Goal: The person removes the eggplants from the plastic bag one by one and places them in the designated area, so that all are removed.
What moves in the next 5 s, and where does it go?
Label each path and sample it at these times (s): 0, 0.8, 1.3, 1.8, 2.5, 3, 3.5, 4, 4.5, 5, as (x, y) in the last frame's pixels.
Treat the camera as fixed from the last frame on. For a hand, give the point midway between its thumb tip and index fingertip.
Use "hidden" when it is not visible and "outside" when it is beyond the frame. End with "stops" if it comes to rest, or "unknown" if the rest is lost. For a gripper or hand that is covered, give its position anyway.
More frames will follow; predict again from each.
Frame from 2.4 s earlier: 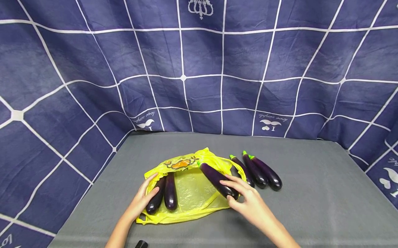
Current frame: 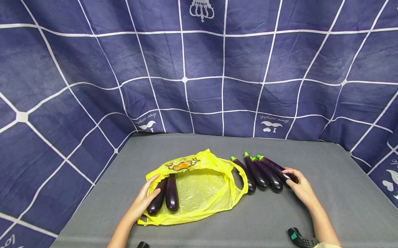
right hand: (286, 178) (284, 174) (276, 169) (263, 166) (234, 181) (217, 194) (187, 208) (167, 212) (162, 210) (162, 208)

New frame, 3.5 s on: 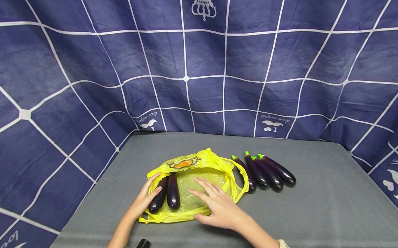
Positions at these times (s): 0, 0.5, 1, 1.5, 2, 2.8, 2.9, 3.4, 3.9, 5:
purple eggplant with green stem: (173, 192) (173, 192) (173, 192) (173, 191) (177, 191) (188, 194) (192, 195) (218, 179) (248, 162) (292, 169)
right hand: (188, 207) (168, 210) (163, 208) (164, 206) (171, 203) (189, 207) (193, 208) (224, 192) (257, 170) (306, 172)

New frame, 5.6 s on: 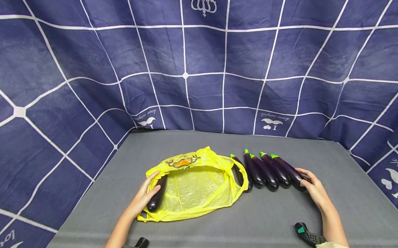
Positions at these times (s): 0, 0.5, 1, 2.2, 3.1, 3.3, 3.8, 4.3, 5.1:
purple eggplant with green stem: (158, 194) (158, 194) (158, 194) (158, 194) (158, 194) (156, 196) (157, 195) (160, 194) (170, 195)
right hand: (300, 177) (301, 165) (280, 161) (194, 200) (148, 200) (143, 201) (145, 201) (151, 202) (162, 213)

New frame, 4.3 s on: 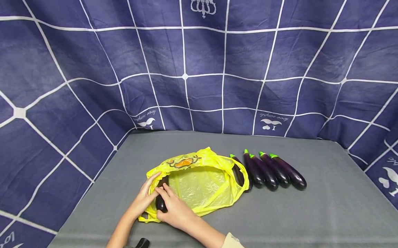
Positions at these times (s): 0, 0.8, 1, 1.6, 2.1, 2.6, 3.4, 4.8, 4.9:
purple eggplant with green stem: (161, 195) (170, 196) (172, 198) (181, 202) (196, 195) (221, 171) (254, 156) (301, 164) (301, 164)
right hand: (152, 203) (163, 213) (165, 215) (178, 221) (195, 214) (222, 187) (258, 169) (305, 172) (306, 172)

